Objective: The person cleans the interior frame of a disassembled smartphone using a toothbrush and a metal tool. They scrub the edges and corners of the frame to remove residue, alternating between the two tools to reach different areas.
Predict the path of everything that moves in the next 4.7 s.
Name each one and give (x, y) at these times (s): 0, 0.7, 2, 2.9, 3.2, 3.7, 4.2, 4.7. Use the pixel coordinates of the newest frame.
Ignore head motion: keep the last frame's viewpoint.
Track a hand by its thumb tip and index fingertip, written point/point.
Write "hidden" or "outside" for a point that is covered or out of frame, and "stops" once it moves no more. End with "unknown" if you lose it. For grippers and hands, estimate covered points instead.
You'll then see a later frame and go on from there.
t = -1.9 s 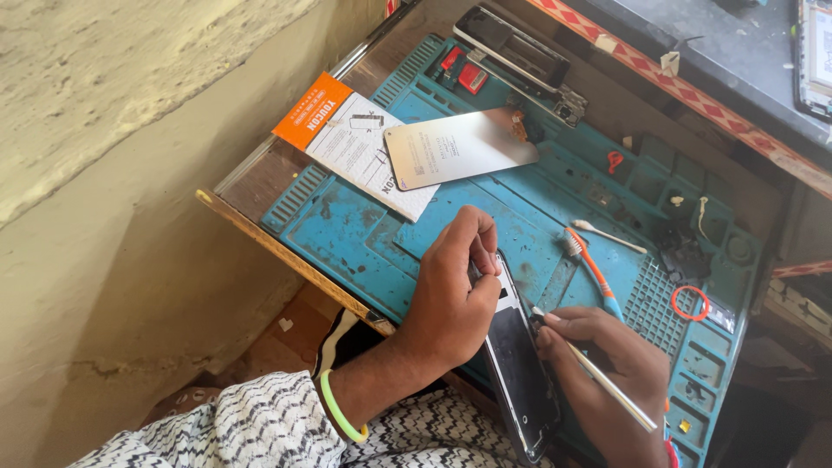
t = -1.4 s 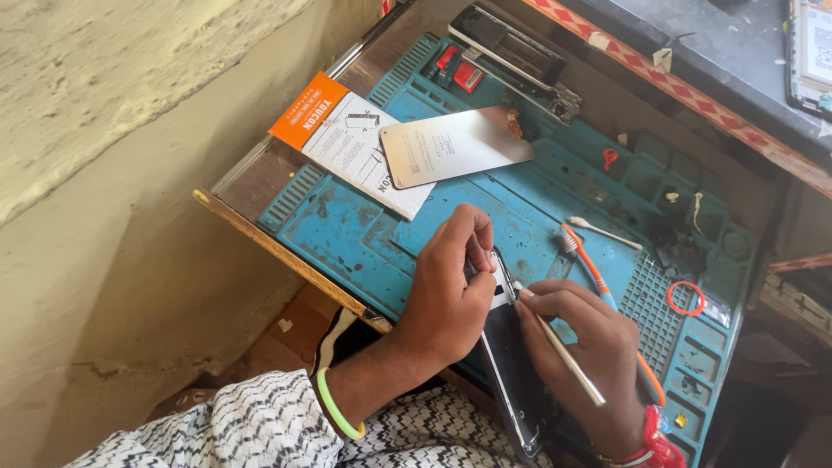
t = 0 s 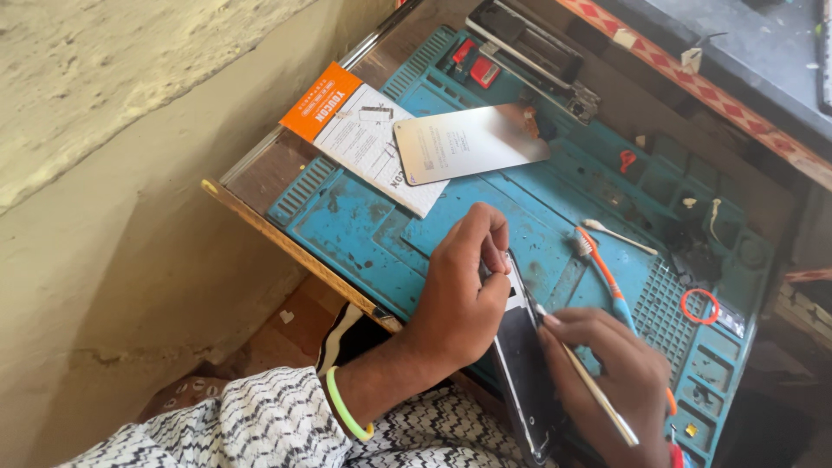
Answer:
black smartphone frame: (524, 356) (525, 359) (522, 356) (581, 401) (578, 417) (576, 419) (604, 446) (559, 417)
thin silver metal blade tool: (581, 372) (592, 364) (579, 321) (642, 308) (674, 301) stops
left hand: (497, 262)/(500, 244) (495, 267)/(497, 247) (495, 267)/(496, 249) (590, 345)/(602, 240) (600, 368)/(603, 256) (597, 378)/(609, 259) (571, 381)/(547, 268) (575, 405)/(606, 309)
right hand: (544, 327)/(550, 322) (550, 331)/(554, 324) (534, 294)/(539, 284) (617, 310)/(596, 300) (612, 342)/(593, 327) (616, 319)/(583, 331) (566, 420)/(566, 413) (587, 395)/(583, 411)

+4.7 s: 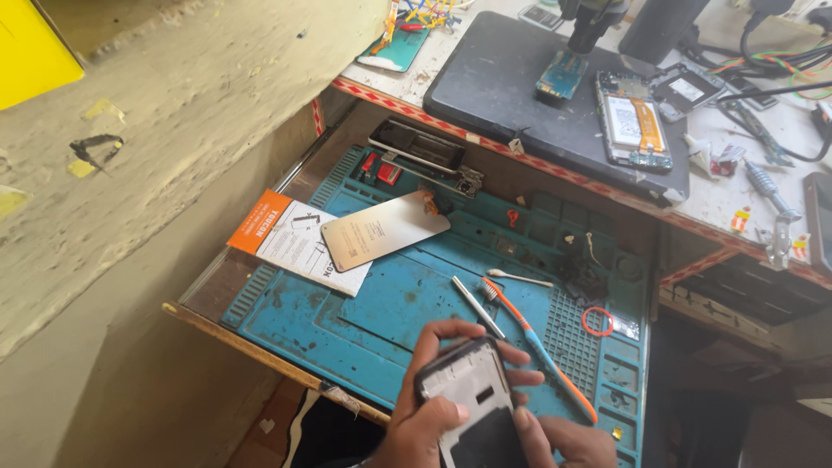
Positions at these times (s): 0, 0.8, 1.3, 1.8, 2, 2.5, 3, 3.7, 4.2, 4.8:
black smartphone frame: (484, 436) (503, 445) (480, 427) (482, 434) (483, 451) (495, 455) (494, 458) (489, 460) (491, 465) (495, 450)
left hand: (452, 408)/(477, 333) (486, 414)/(510, 356) (439, 401)/(451, 328) (455, 372)/(491, 322) (472, 391)/(514, 345) (494, 403)/(517, 353) (498, 412)/(518, 363) (485, 418)/(527, 373) (511, 425)/(532, 368) (519, 364)/(551, 374)
right hand: (522, 417)/(526, 433) (522, 368)/(512, 369) (529, 447)/(532, 439) (561, 423)/(563, 420) (558, 396)/(564, 366) (516, 383)/(519, 371) (515, 407)/(515, 388) (540, 357)/(545, 327) (544, 426)/(540, 414) (550, 369)/(543, 361)

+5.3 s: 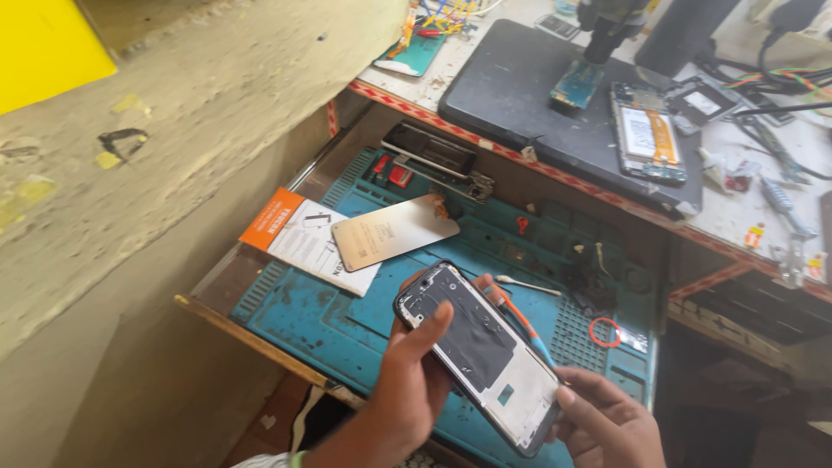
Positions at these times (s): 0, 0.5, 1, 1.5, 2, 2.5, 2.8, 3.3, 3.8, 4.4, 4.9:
black smartphone frame: (484, 356) (489, 391) (493, 393) (484, 398) (481, 394) (474, 389) (479, 397) (427, 357) (439, 359) stops
thin silver metal blade tool: (488, 320) (488, 320) (488, 320) (488, 320) (488, 320) (488, 320) (488, 320) (488, 320) (489, 317) (583, 450) (580, 449)
left hand: (445, 304)/(463, 275) (413, 299)/(478, 291) (436, 304)/(488, 297) (461, 312)/(500, 308) (439, 310)/(491, 299) (412, 291)/(468, 278) (423, 301)/(474, 296) (401, 278)/(411, 266) (431, 306)/(422, 277) (435, 319)/(420, 277) (434, 319)/(421, 278)
right hand: (568, 394)/(558, 373) (534, 387)/(540, 401) (515, 341)/(504, 353) (505, 333)/(495, 331) (519, 418)/(512, 396) (519, 423)/(523, 421) (506, 364)/(514, 381) (538, 368)/(555, 357) (499, 341)/(513, 333) (569, 433)/(553, 423) (553, 426)/(545, 426)

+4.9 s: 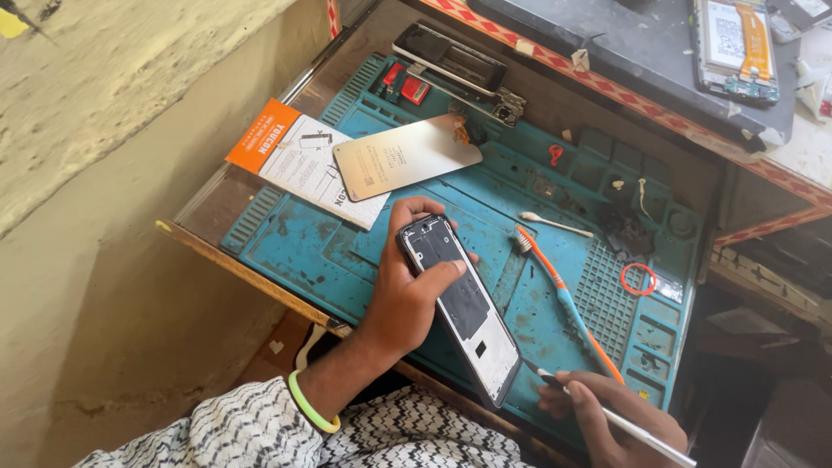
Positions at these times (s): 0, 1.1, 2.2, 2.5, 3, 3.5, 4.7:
thin silver metal blade tool: (612, 416) (619, 388) (608, 413) (599, 406) (594, 407) (581, 397) (558, 415)
right hand: (576, 384)/(567, 383) (576, 356)/(560, 353) (568, 378)/(561, 374) (558, 371)/(553, 359) (558, 371)/(551, 358) (548, 366)/(546, 353) (541, 388)/(550, 382)

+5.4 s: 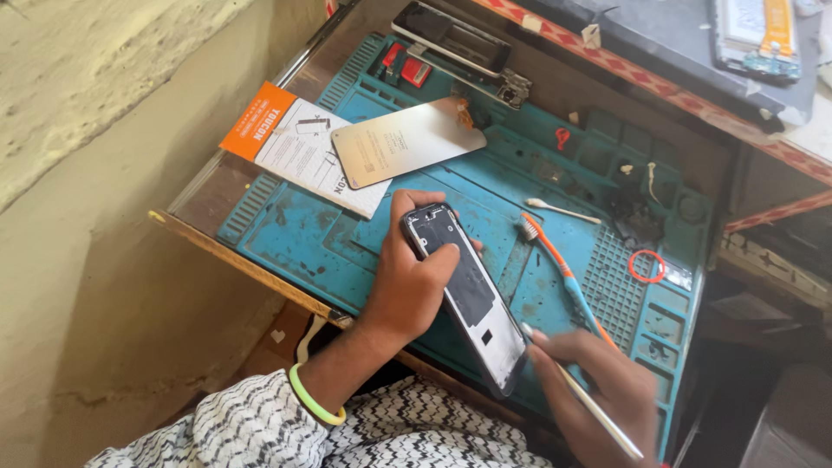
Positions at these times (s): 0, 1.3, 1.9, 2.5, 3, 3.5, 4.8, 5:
thin silver metal blade tool: (578, 390) (570, 406) (563, 384) (566, 392) (583, 392) (564, 362) (550, 340) (554, 342)
right hand: (536, 356)/(541, 346) (537, 368)/(540, 361) (529, 350)/(537, 347) (529, 355)/(535, 350) (535, 350)/(540, 342) (520, 328)/(527, 323) (512, 308)/(520, 298) (514, 313)/(517, 302)

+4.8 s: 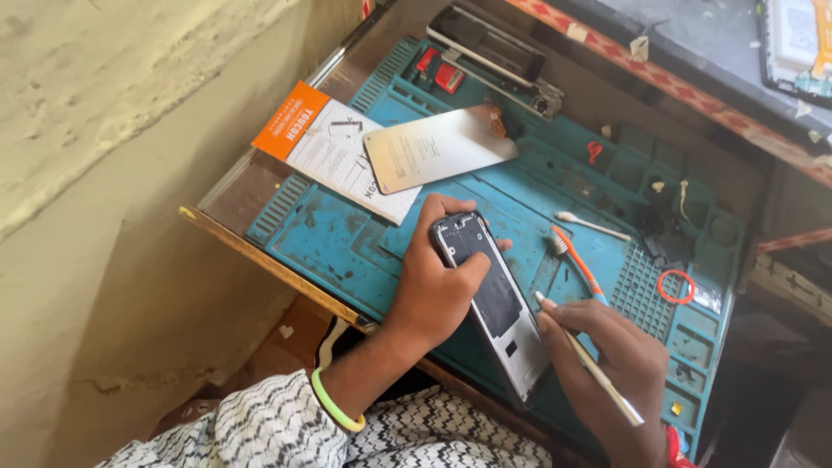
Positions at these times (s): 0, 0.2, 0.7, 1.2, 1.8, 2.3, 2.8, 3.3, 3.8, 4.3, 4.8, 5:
thin silver metal blade tool: (584, 356) (585, 359) (589, 361) (580, 378) (563, 338) (589, 362) (569, 364) (553, 336) (577, 357) (589, 364) (563, 347) (568, 359)
right hand: (545, 322)/(554, 312) (545, 327)/(549, 315) (548, 328)/(550, 321) (538, 333)/(543, 326) (527, 307)/(534, 301) (542, 321)/(546, 310) (533, 326)/(538, 315) (521, 310)/(526, 299) (535, 322)/(539, 309) (541, 330)/(546, 319) (528, 315)/(535, 310) (527, 322)/(535, 315)

